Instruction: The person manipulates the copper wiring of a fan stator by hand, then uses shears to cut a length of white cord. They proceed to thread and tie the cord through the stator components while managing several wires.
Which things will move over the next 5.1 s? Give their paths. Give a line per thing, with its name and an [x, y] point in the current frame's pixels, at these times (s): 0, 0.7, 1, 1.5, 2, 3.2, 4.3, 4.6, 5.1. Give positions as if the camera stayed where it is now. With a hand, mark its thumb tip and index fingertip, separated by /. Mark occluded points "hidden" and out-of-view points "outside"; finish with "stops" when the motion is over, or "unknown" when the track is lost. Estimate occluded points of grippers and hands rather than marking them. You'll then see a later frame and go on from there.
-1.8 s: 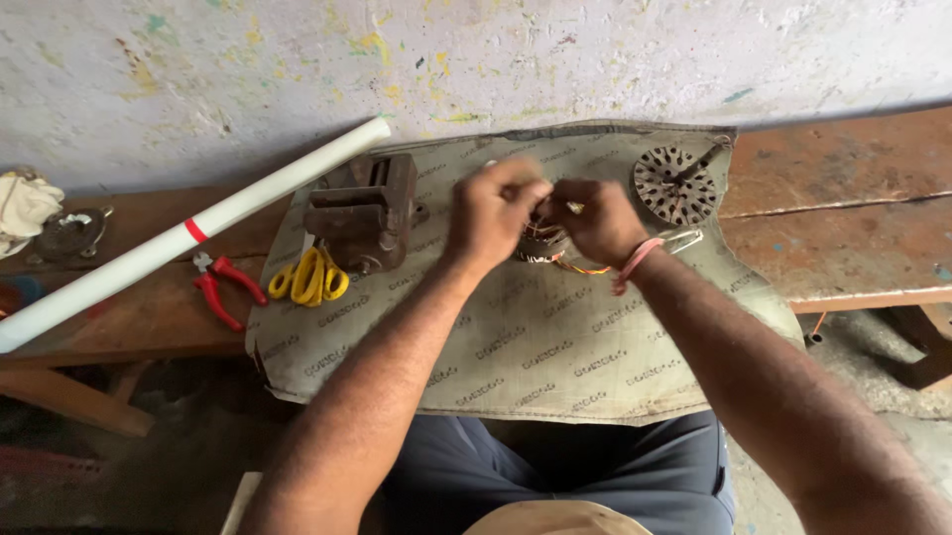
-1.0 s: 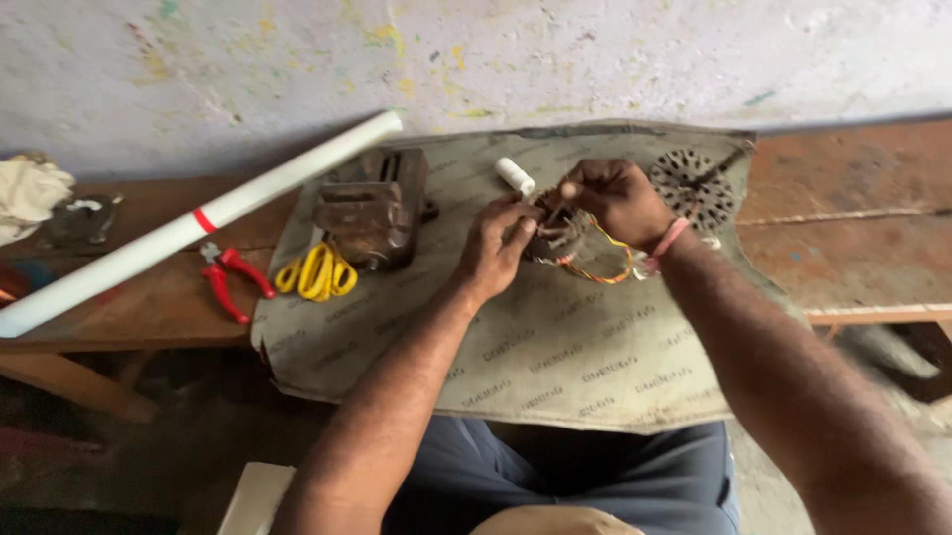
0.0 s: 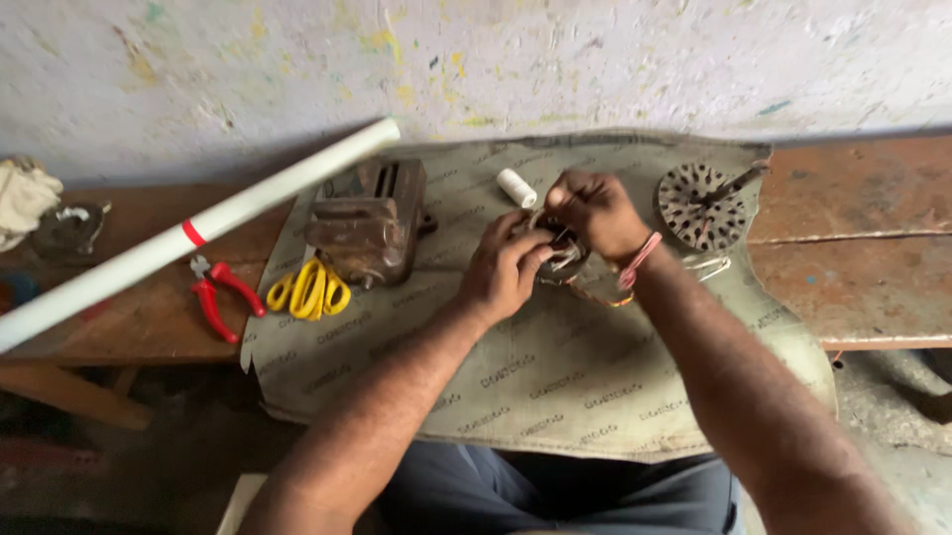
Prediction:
white thread spool: [516, 187] [516, 187] [516, 187] [516, 187] [516, 187] [516, 187] [516, 187] [523, 193] [495, 171]
left hand: [547, 250]/[547, 233] [554, 283]/[549, 241] [552, 282]/[546, 242] [547, 263]/[540, 237] [539, 248]/[539, 236] [553, 259]/[560, 245] [541, 230]/[543, 210] [507, 184]/[540, 171] [495, 153]/[501, 154]
right hand: [553, 193]/[554, 208] [562, 189]/[567, 210] [564, 190]/[567, 210] [587, 217]/[575, 228] [581, 225]/[568, 240] [600, 253]/[585, 269] [567, 282]/[565, 273] [568, 289]/[564, 280] [563, 292]/[566, 286]

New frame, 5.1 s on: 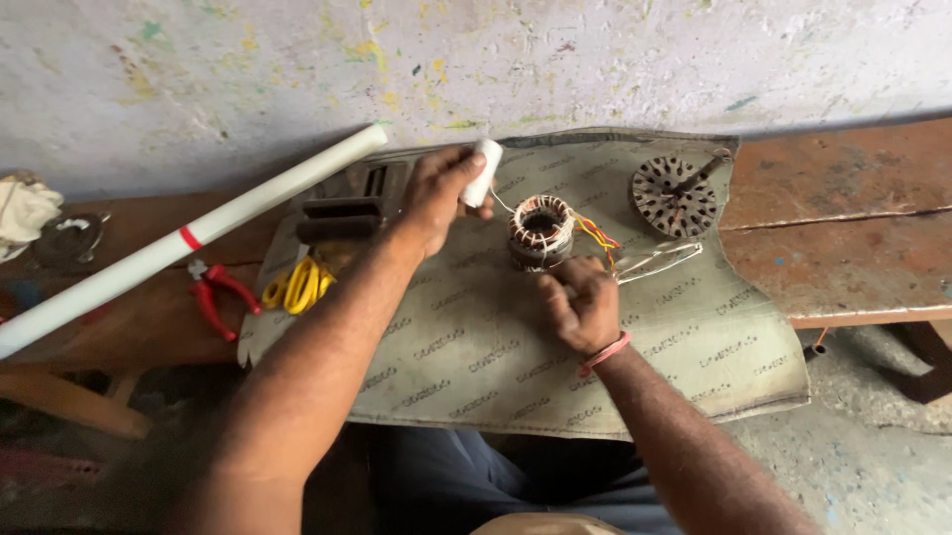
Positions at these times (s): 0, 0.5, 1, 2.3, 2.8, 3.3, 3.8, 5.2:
white thread spool: [480, 172] [508, 223] [540, 237] [536, 164] [589, 185] [620, 167] [827, 142] [593, 145]
length of white cord: [501, 202] [495, 214] [488, 227] [550, 216] [462, 156] [469, 179] [171, 229] [557, 220]
left hand: [479, 156]/[486, 157] [493, 226]/[512, 220] [483, 226]/[484, 226] [512, 166]/[550, 161] [403, 112]/[406, 131] [395, 140]/[391, 148] [133, 95]/[131, 99] [559, 113]/[582, 137]
right hand: [547, 283]/[550, 277] [523, 234]/[518, 206] [565, 233]/[556, 214] [583, 159]/[570, 129] [618, 171]/[606, 151] [655, 162]/[651, 154] [882, 113]/[876, 139] [641, 146]/[656, 136]

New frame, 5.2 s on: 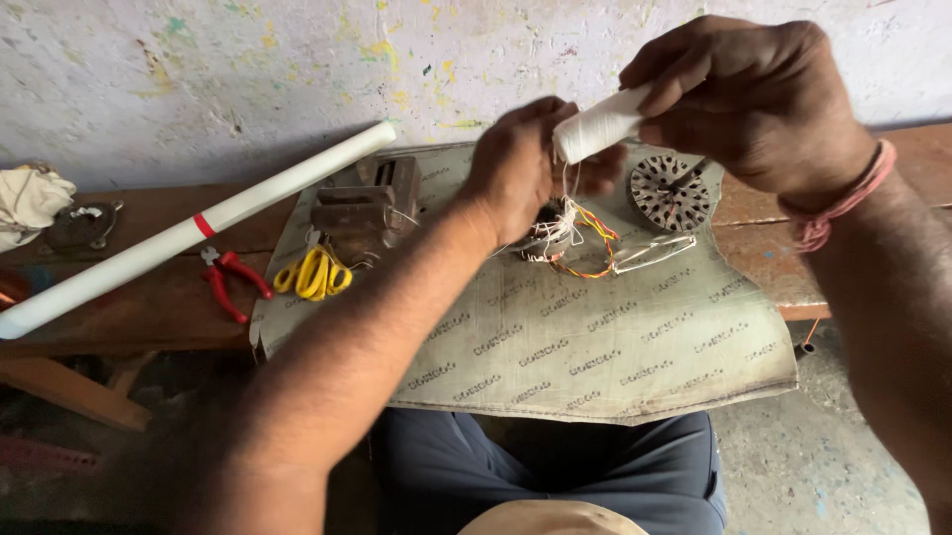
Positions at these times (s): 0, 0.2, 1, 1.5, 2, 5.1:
white thread spool: [601, 125] [605, 132] [625, 172] [619, 192] [613, 217] [613, 217]
length of white cord: [565, 201] [551, 221] [430, 210] [465, 241] [508, 134] [542, 131]
left hand: [568, 105]/[588, 128] [558, 120]/[562, 138] [493, 98]/[497, 99] [525, 156]/[563, 81] [496, 142]/[484, 141] unknown
right hand: [643, 131]/[655, 120] [644, 137]/[654, 120] [627, 169]/[635, 161] [532, 197]/[545, 132] [632, 144]/[625, 143] [547, 15]/[542, 25]

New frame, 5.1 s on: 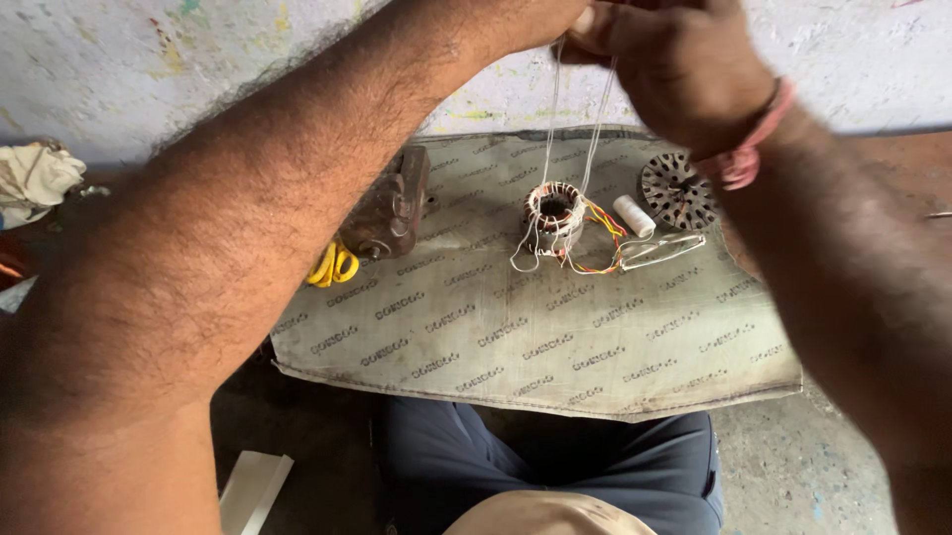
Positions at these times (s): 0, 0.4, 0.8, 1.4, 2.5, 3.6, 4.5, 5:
length of white cord: [573, 126] [603, 189] [463, 141] [461, 183] [458, 229] [469, 254] [469, 254] [384, 271]
large yellow-handled shears: [327, 260] [327, 260] [327, 260] [327, 260] [327, 260] [274, 232] [599, 288] [665, 311]
right hand: [577, 8]/[570, 18] [590, 76]/[580, 96] [606, 140]/[609, 160] [619, 152]/[634, 173] [590, 188]/[587, 183] [569, 286]/[565, 261] [590, 370]/[605, 301] [667, 377]/[628, 326]

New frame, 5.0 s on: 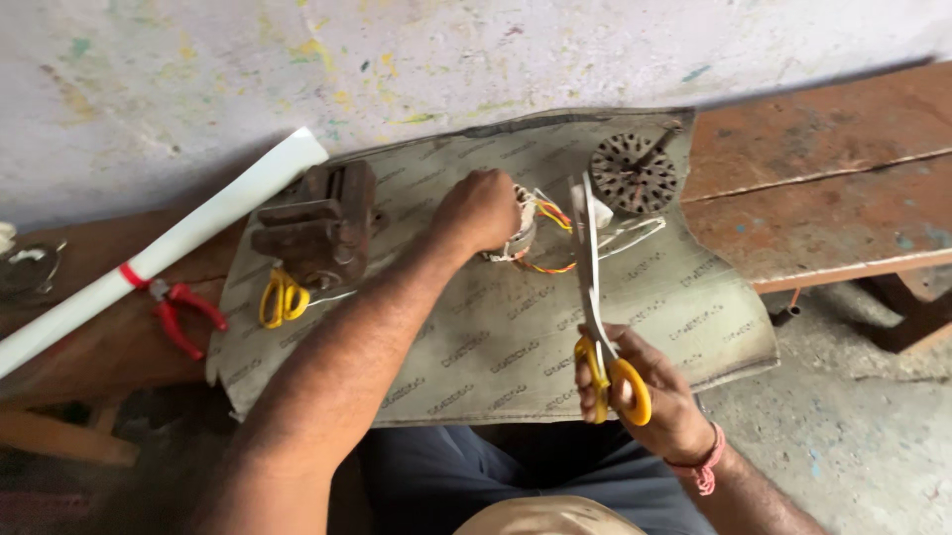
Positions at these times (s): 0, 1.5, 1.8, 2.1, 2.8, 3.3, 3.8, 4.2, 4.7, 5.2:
length of white cord: [330, 299] [523, 201] [521, 201] [526, 200] [520, 209] [486, 252] [408, 294] [419, 325] [452, 316] [452, 306]
large yellow-handled shears: [598, 330] [588, 309] [589, 308] [588, 308] [588, 305] [607, 293] [595, 225] [558, 213] [587, 238] [587, 238]
left hand: [508, 204]/[504, 206] [518, 192]/[518, 198] [517, 191]/[516, 196] [521, 189]/[518, 195] [524, 194]/[523, 200] [497, 198]/[502, 204] [426, 203]/[424, 213] [455, 233]/[456, 241] [466, 223]/[477, 219] [489, 205]/[492, 197]
right hand: [624, 386]/[585, 330] [604, 349]/[554, 312] [608, 349]/[559, 311] [612, 344]/[559, 310] [608, 340]/[567, 302] [647, 315]/[592, 287] [591, 264]/[607, 237] [586, 245]/[585, 237] [503, 266]/[523, 265] [514, 219]/[521, 217]

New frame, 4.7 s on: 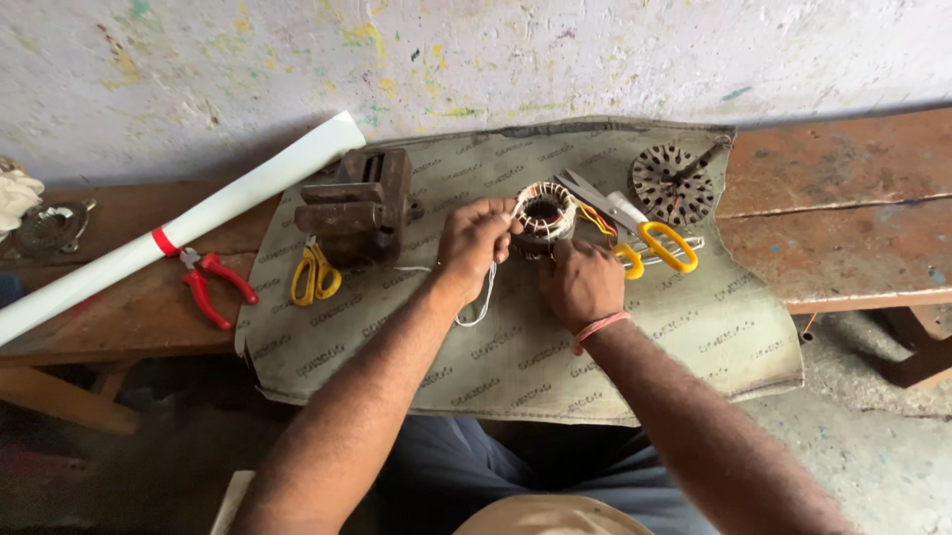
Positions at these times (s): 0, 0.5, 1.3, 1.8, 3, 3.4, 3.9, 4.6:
length of white cord: [482, 305] [485, 294] [486, 285] [485, 280] [429, 267] [514, 287] [510, 284] [498, 280]
left hand: [506, 213]/[516, 209] [532, 196]/[534, 189] [540, 193]/[540, 196] [544, 189]/[537, 195] [535, 191]/[528, 195] [520, 199]/[520, 199] [519, 213]/[516, 199] [537, 198]/[543, 201]
right hand: [538, 259]/[559, 259] [560, 211]/[566, 210] [549, 214]/[550, 190] [543, 226]/[538, 205] [542, 211]/[540, 200] [543, 211]/[547, 205] [542, 217]/[544, 209] [554, 214]/[550, 204]

